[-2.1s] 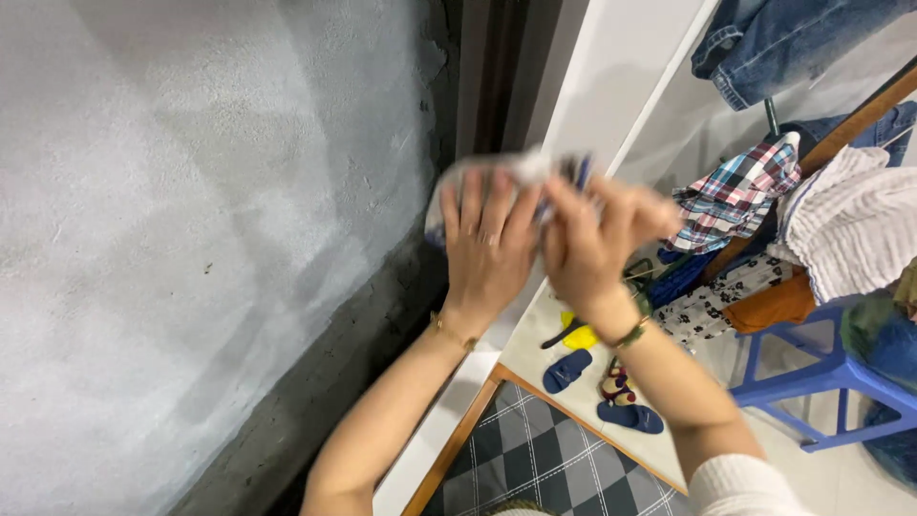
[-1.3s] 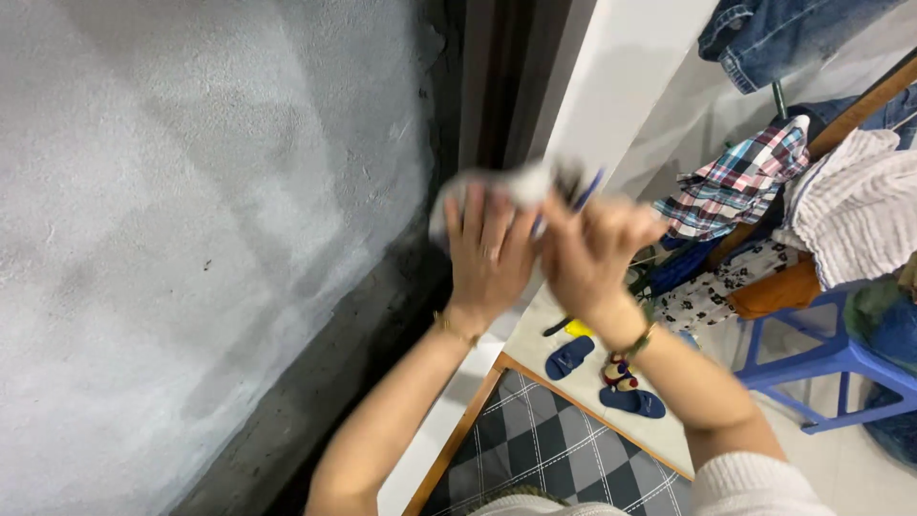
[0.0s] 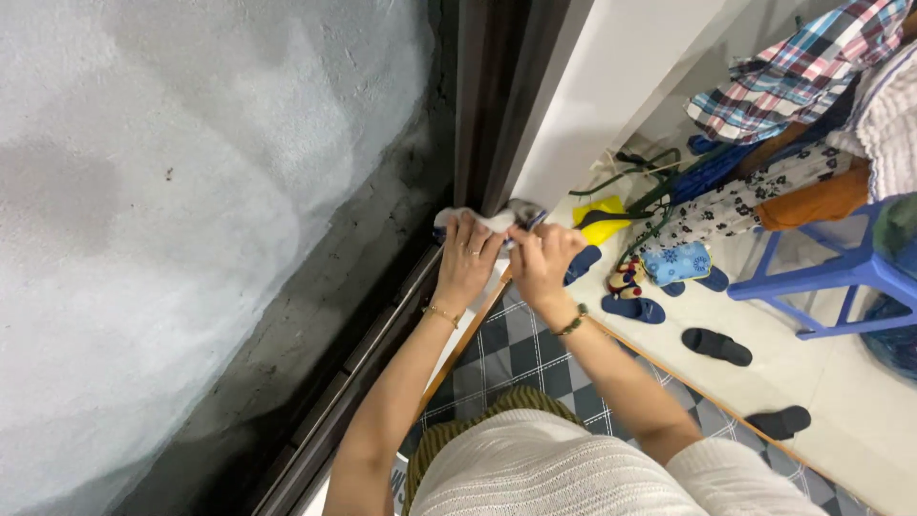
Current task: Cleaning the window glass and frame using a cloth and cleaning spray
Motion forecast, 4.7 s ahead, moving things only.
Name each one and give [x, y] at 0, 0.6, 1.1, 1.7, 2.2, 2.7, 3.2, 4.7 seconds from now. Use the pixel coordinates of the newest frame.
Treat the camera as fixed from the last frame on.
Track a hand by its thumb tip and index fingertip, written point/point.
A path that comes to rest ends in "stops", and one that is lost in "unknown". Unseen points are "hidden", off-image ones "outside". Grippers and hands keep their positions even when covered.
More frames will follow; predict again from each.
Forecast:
grey cloth with blue stripe: [491, 219] [464, 268] [380, 392] [361, 380] [337, 423] [274, 509] outside outside
left hand: [496, 235]/[505, 225] [474, 298]/[482, 273] [394, 419]/[393, 397] [377, 419]/[343, 397] [329, 443]/[321, 448] outside outside outside
right hand: [521, 235]/[517, 235] [489, 279]/[485, 274] [408, 391]/[407, 391] [395, 347]/[370, 341] [350, 396]/[322, 402] [285, 481]/[262, 494] outside [279, 513]/outside

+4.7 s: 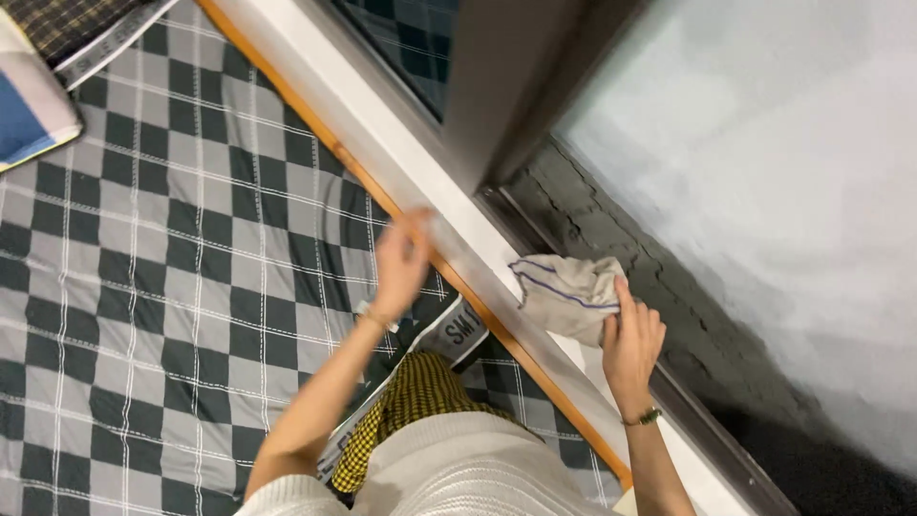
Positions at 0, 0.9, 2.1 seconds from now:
grey cloth with blue stripe: [570, 294] [541, 266] [536, 272]
blue spray bottle: hidden [390, 307] [248, 245]
left hand: [429, 235]/[432, 217] [378, 310]/[392, 295] [246, 247]/[237, 241]
right hand: [610, 318]/[620, 286] [567, 257]/[569, 231] [562, 258]/[578, 239]

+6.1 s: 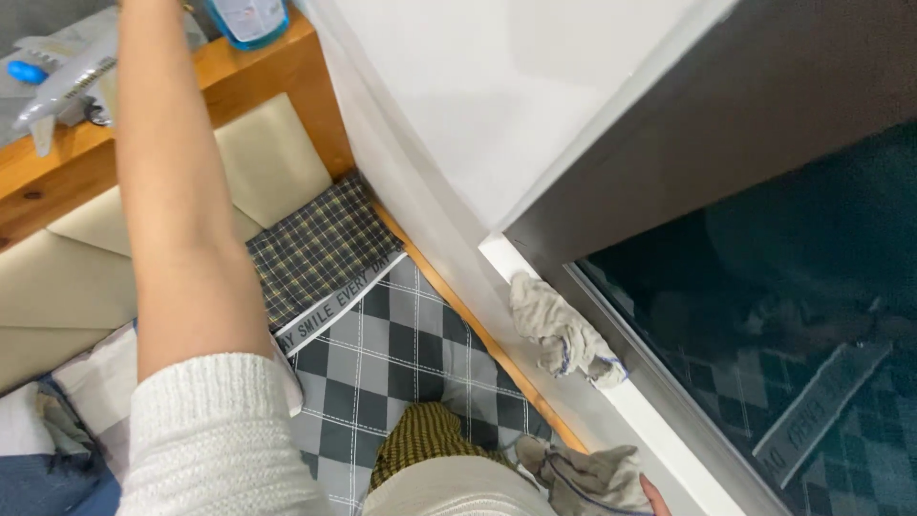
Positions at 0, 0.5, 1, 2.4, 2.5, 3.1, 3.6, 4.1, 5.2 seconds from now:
grey cloth with blue stripe: hidden hidden [590, 467] [580, 457] [576, 451] [583, 445] [554, 417] [576, 399] [613, 410]
crumpled off-white rag: [563, 333] [563, 333] [563, 333] [540, 328] [469, 274] hidden hidden hidden hidden
grey toy airplane: [72, 80] [59, 94] [4, 118] [11, 131] [11, 131] hidden hidden hidden hidden
brown-framed sliding glass window pane: [774, 301] [774, 301] [774, 301] [774, 301] [774, 301] [774, 301] [774, 301] [808, 376] [821, 374]

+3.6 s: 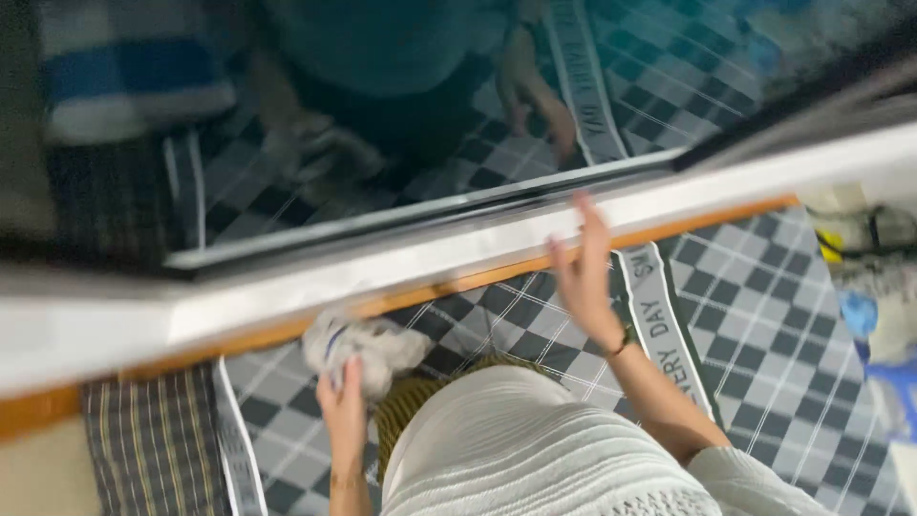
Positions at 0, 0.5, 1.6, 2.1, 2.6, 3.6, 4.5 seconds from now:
grey cloth with blue stripe: [364, 351] [357, 322] [326, 337] [292, 300] [350, 297] [465, 278] [527, 283]
brown-framed sliding glass window pane: [430, 115] [407, 109] [424, 85] [437, 91] [449, 92] [607, 90] [737, 117]
left hand: [352, 363]/[340, 360] [358, 333]/[349, 332] [321, 320]/[237, 309] [289, 288]/[214, 256] [356, 287]/[304, 251] [471, 268]/[454, 235] [539, 286]/[526, 228]
right hand: [553, 239]/[576, 199] [692, 169]/[739, 154] [774, 132]/[801, 137] [813, 144]/[836, 139] [645, 232]/[655, 208] [472, 239]/[495, 211] [607, 151]/[631, 158]

